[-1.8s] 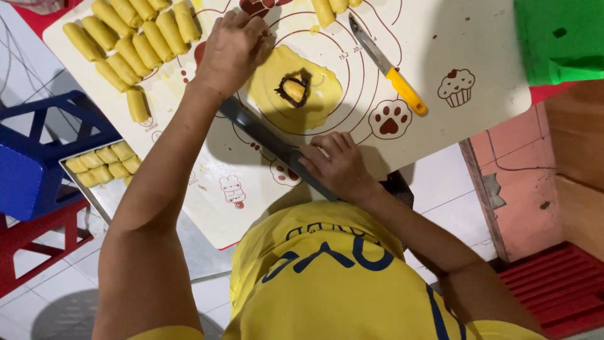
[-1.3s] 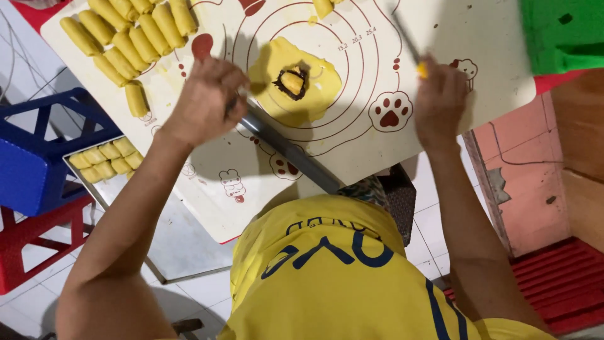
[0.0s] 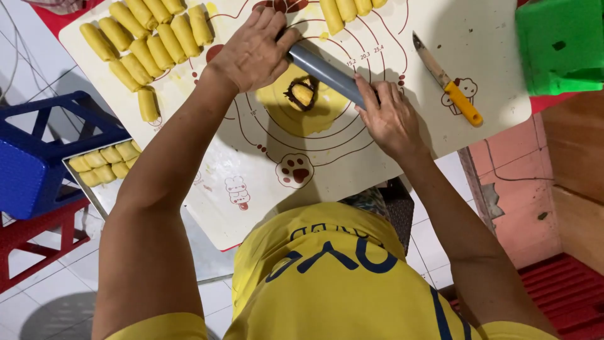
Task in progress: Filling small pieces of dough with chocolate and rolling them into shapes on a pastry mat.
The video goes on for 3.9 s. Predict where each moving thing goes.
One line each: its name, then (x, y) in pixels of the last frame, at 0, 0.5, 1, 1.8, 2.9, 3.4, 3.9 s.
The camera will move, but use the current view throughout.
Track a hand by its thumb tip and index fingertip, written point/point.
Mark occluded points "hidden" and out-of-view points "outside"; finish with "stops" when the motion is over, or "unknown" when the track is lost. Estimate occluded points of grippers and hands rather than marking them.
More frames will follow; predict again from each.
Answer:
gray rolling pin: (323, 72) (322, 78) (321, 69) (321, 74) (267, 178) (279, 177) (278, 168)
yellow-handled knife: (448, 83) (448, 83) (448, 83) (448, 83) (448, 83) (447, 81) (435, 87)
left hand: (293, 58)/(297, 33) (308, 45)/(305, 8) (307, 31)/outside (308, 22)/outside (251, 185)/(248, 170) (259, 185)/(260, 150) (265, 185)/(259, 149)
right hand: (358, 107)/(359, 76) (353, 100)/(352, 74) (354, 100)/(354, 68) (350, 107)/(351, 72) (298, 185)/(298, 166) (431, 79)/(437, 60) (432, 89)/(437, 76)

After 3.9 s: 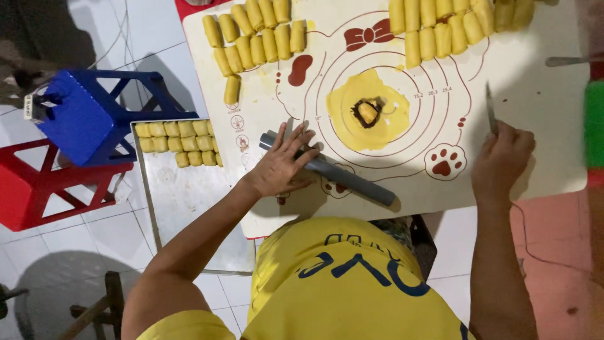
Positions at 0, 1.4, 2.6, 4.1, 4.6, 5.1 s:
yellow-handled knife: (495, 134) (425, 98) (426, 118) (446, 121) stops
left hand: (316, 181)/(321, 147) (363, 79)/(363, 66) (379, 78)/(385, 71) (367, 89)/(374, 88) (364, 89)/(370, 90) (349, 126)/(348, 116)
right hand: (493, 134)/(501, 124) (422, 94)/(416, 82) (430, 112)/(423, 102) (392, 105)/(398, 98) (389, 110)/(392, 106) (377, 117)/(378, 114)

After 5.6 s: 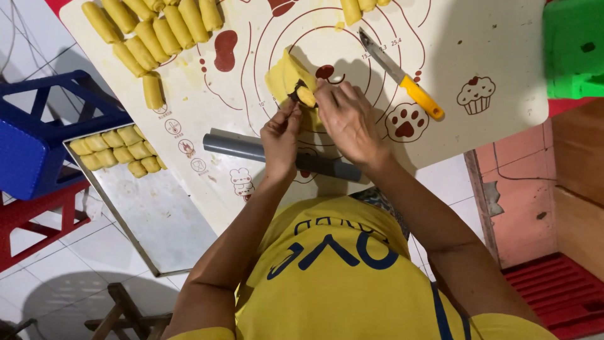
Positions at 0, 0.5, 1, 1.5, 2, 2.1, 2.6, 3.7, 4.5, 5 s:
gray rolling pin: (285, 158) (285, 158) (285, 158) (285, 158) (285, 158) (285, 158) (285, 158) (285, 158) (268, 172) (272, 104)
left hand: (297, 111)/(295, 100) (303, 105)/(302, 104) (309, 99)/(302, 103) (307, 99)/(299, 103) (323, 100)/(303, 103) (327, 99)/(301, 102) (323, 98)/(297, 101) (283, 134)/(270, 133) (267, 162)/(240, 178) (292, 115)/(260, 114)
right hand: (319, 100)/(317, 94) (313, 108)/(310, 101) (318, 109)/(312, 101) (351, 101)/(348, 96) (339, 111)/(341, 93) (341, 115)/(339, 98) (351, 98)/(341, 84) (395, 91)/(403, 69) (394, 96)/(388, 77) (393, 94)/(387, 76)

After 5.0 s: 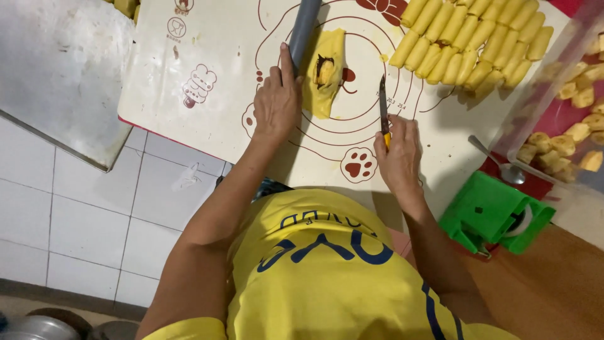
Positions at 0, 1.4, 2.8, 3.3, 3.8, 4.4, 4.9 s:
gray rolling pin: (294, 55) (240, 64) (231, 67) (231, 74) stops
yellow-handled knife: (386, 132) (405, 69) (314, 1) (317, 3) outside outside outside
left hand: (301, 78)/(283, 48) (260, 71)/(219, 38) (251, 67)/(235, 50) (299, 78)/(284, 69) (301, 70)/(289, 63) (302, 71)/(291, 61) (301, 66)/(298, 69)
right hand: (381, 133)/(390, 117) (403, 70)/(397, 65) (330, 3)/(305, 17) (329, 12)/(311, 15) unknown

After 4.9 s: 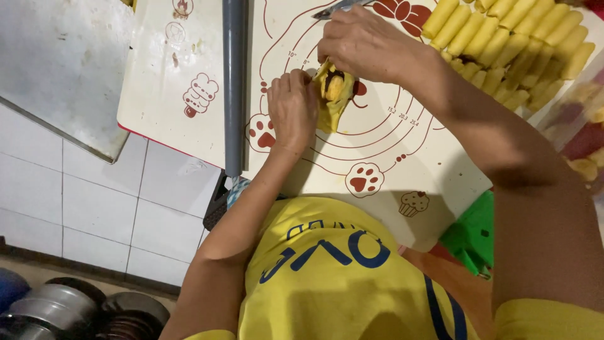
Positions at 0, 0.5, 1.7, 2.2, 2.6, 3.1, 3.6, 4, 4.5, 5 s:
left hand: (309, 82)/(305, 85) (315, 87)/(312, 90) (344, 97)/(329, 90) (340, 96)/(329, 92) (341, 95)/(332, 90) (329, 110)/(321, 94) (329, 110)/(330, 100) (324, 90)/(329, 86) (337, 88)/(334, 89) (316, 114)/(316, 111)
right hand: (330, 55)/(328, 56) (339, 54)/(334, 57) (362, 64)/(352, 72) (361, 79)/(349, 75) (369, 78)/(356, 68) (370, 86)/(361, 70) (354, 97)/(357, 89) (363, 94)/(361, 90) (358, 90)/(359, 88) (367, 118)/(365, 108)

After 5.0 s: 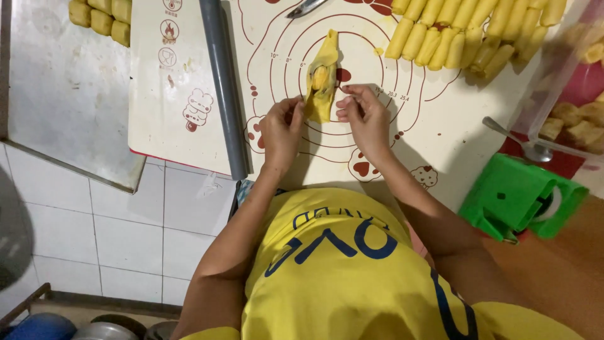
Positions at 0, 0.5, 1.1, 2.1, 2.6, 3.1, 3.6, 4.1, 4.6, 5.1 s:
gray rolling pin: (224, 91) (224, 91) (224, 91) (221, 92) (301, 123) (326, 108) (329, 124) (333, 139) (314, 49) (312, 52)
left hand: (300, 104)/(300, 102) (301, 118)/(302, 110) (302, 109)/(301, 108) (239, 107)/(216, 109) (267, 118)/(259, 122) (284, 81)/(269, 52) (290, 110)/(274, 77) (294, 133)/(279, 99) (272, 27)/(254, 19) (269, 34)/(258, 7)
right hand: (349, 98)/(345, 89) (341, 113)/(339, 102) (333, 116)/(333, 111) (276, 137)/(274, 124) (332, 148)/(327, 123) (361, 122)/(353, 99) (348, 154)/(351, 122) (365, 147)/(358, 133) (353, 73)/(350, 40) (348, 68)/(339, 35)

